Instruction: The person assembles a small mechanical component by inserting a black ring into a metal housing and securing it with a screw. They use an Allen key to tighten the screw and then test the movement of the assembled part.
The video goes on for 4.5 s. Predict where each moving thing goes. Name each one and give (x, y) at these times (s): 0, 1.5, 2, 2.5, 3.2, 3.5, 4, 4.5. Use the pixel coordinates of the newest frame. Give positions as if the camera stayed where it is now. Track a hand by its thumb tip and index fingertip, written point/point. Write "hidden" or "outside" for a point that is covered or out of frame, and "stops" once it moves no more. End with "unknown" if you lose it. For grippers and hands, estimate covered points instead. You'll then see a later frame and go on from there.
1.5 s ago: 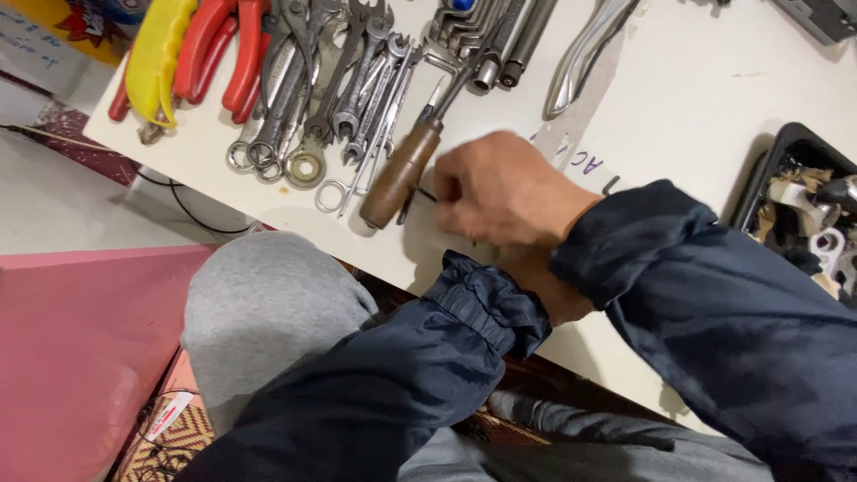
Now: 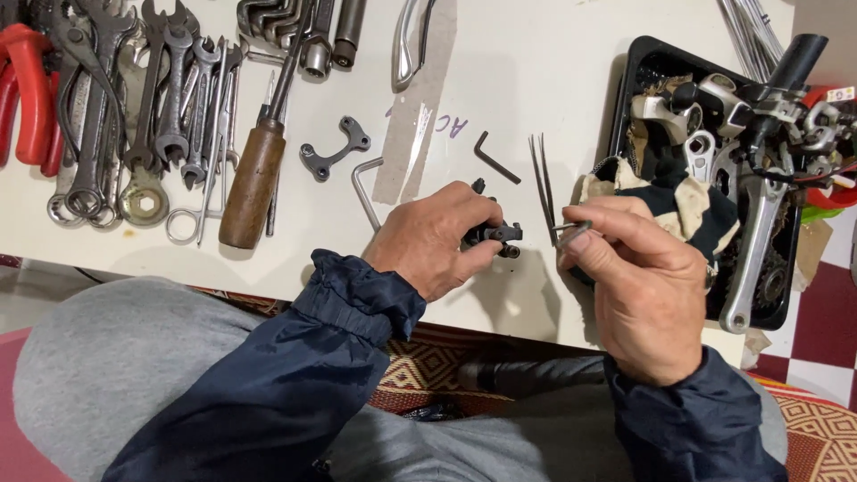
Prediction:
long black Allen key: (576, 229) (546, 230) (544, 237) (551, 234) (536, 229) (538, 226) (547, 222) (551, 231)
right hand: (576, 242)/(576, 217) (533, 243)/(535, 221) (523, 248)/(524, 225) (524, 247)/(538, 228) (512, 239)/(520, 221) (508, 237)/(524, 234) (525, 236)/(525, 208) (513, 241)/(527, 233)

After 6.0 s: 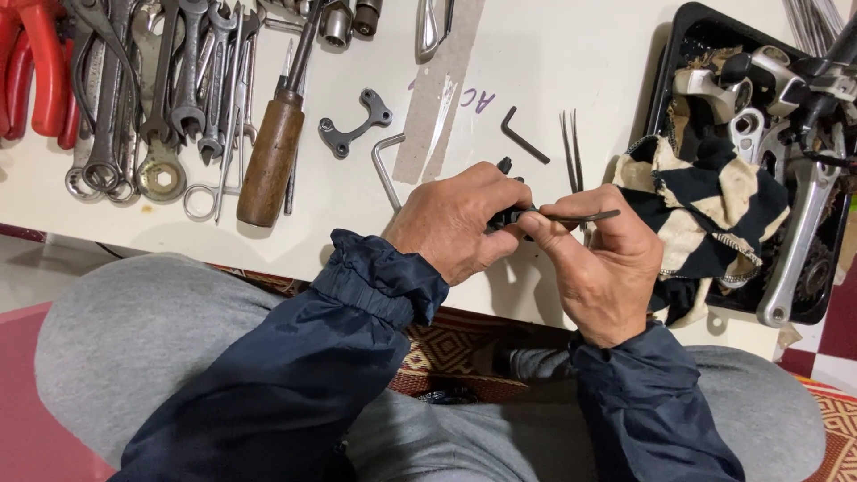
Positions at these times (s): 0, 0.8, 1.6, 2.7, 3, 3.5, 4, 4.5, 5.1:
long black Allen key: (578, 220) (573, 209) (581, 214) (574, 209) (578, 208) (563, 213) (556, 208) (562, 204) (571, 203)
right hand: (528, 223)/(552, 221) (538, 221)/(541, 207) (551, 226)/(546, 203) (549, 222)/(552, 205) (545, 221)/(551, 214) (537, 225)/(549, 216) (540, 224)/(546, 214) (538, 218)/(549, 212) (541, 219)/(553, 196)

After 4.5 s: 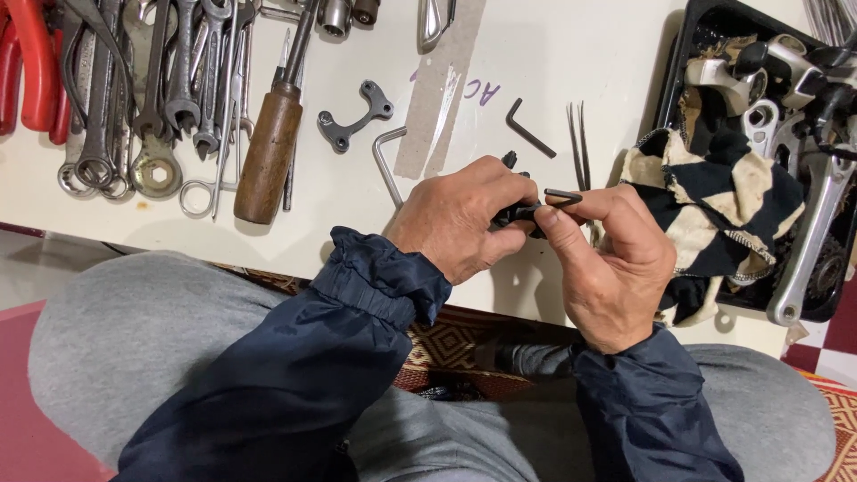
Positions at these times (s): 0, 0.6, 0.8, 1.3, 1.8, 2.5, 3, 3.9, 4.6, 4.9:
long black Allen key: (568, 199) (578, 198) (578, 202) (585, 205) (582, 209) (568, 212) (575, 214) (643, 193) (574, 216) (567, 211)
right hand: (544, 214)/(555, 207) (547, 214)/(559, 191) (547, 217)/(559, 207) (545, 214)/(561, 207) (549, 215)/(545, 198) (538, 209)/(553, 213) (553, 215)/(555, 201) (606, 202)/(651, 153) (586, 226)/(571, 205) (586, 211)/(574, 199)

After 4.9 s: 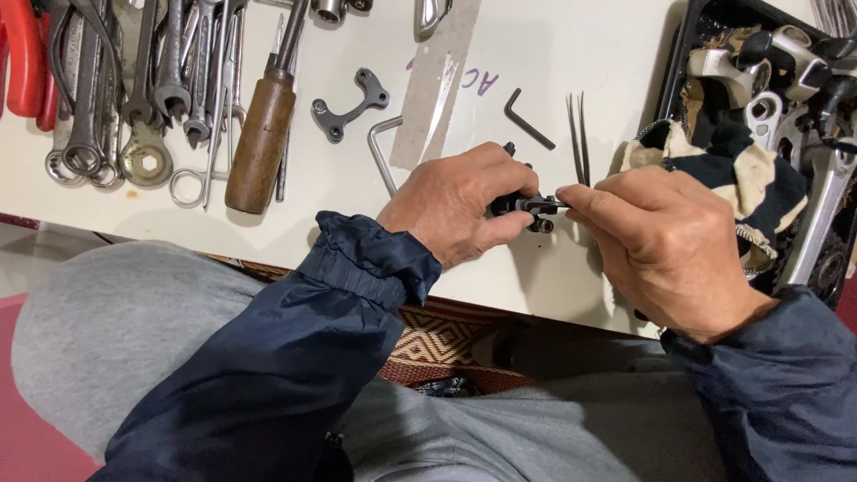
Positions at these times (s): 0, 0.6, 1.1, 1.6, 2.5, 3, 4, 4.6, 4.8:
long black Allen key: (565, 205) (561, 207) (561, 230) (573, 213) (597, 181) (546, 233) (567, 212) (553, 211) (555, 209)
right hand: (584, 204)/(572, 192) (594, 216)/(571, 199) (551, 246)/(554, 213) (582, 227)/(565, 201) (598, 184)/(567, 177) (531, 250)/(553, 209) (584, 230)/(560, 208) (582, 226)/(555, 211) (597, 218)/(558, 210)

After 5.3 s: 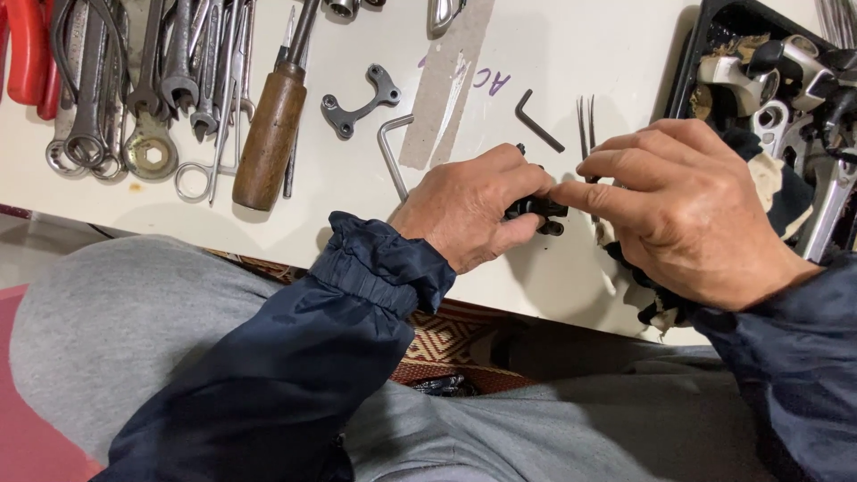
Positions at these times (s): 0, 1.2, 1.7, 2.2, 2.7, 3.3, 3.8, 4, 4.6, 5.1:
long black Allen key: (593, 179) (602, 232) (564, 215) (561, 227) (588, 218) (564, 211) (560, 234) (550, 247) (582, 220) (568, 216)
right hand: (608, 194)/(567, 187) (586, 239)/(567, 210) (585, 228)/(564, 214) (562, 245)/(561, 214) (586, 235)/(579, 205) (589, 216)/(573, 208) (552, 250)/(554, 233) (544, 246)/(549, 235) (581, 231)/(576, 211) (585, 229)/(573, 216)

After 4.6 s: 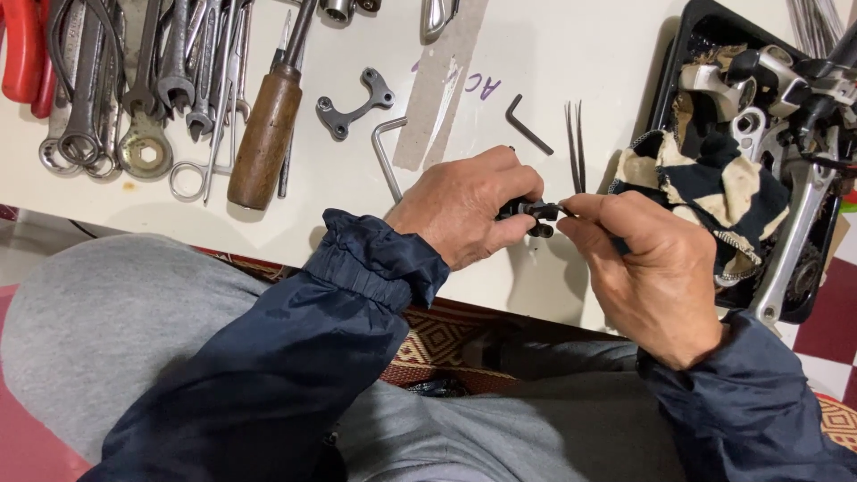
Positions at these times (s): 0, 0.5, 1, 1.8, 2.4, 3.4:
long black Allen key: (573, 216) (559, 211) (550, 242) (573, 219) (552, 207) (548, 214)
right hand: (571, 226)/(567, 207) (576, 224)/(564, 211) (541, 241)/(547, 233) (568, 233)/(564, 202) (569, 210)/(559, 199) (568, 218)/(557, 213)

